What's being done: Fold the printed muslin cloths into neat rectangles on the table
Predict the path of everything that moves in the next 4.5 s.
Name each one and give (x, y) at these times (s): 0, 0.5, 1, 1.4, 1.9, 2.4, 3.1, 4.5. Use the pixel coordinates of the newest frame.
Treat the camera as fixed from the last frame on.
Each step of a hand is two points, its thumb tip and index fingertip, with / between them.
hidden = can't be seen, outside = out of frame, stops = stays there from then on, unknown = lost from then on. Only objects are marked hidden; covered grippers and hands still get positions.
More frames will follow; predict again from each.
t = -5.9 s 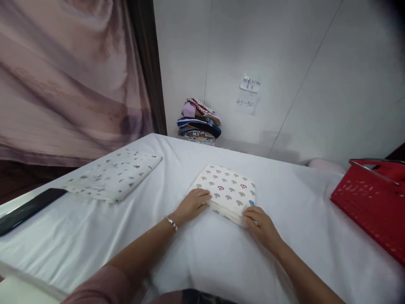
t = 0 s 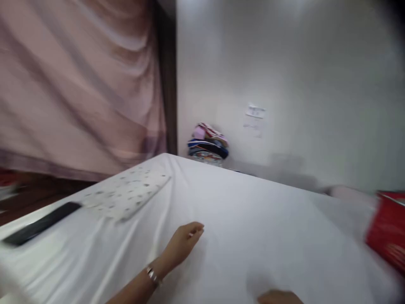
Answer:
white muslin cloth with small gray-green prints: (128, 193) (120, 194) (169, 207) (231, 253) (235, 252) (262, 249) (250, 255) (235, 254)
left hand: (201, 231)/(204, 231) (131, 212)/(129, 207) (199, 211)/(196, 209) (209, 245)/(208, 229) (205, 235)/(206, 239) (208, 246)/(204, 237) (177, 168)/(178, 170) (267, 277)/(268, 266)

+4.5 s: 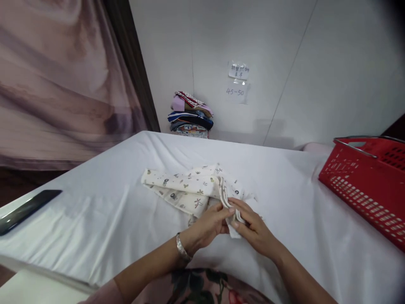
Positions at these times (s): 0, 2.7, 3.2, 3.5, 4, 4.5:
white muslin cloth with small gray-green prints: (201, 193) hidden hidden (228, 177) (205, 170) (207, 175)

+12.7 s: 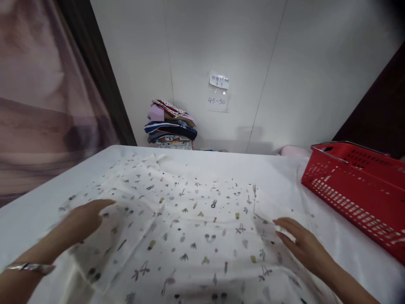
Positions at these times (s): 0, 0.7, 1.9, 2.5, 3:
white muslin cloth with small gray-green prints: (180, 232) (173, 216) (183, 218) (170, 227) (173, 229)
right hand: (278, 234)/(271, 224) (272, 219)/(266, 215) (310, 213)/(306, 212) (264, 225)/(258, 223) (264, 231)/(258, 228)

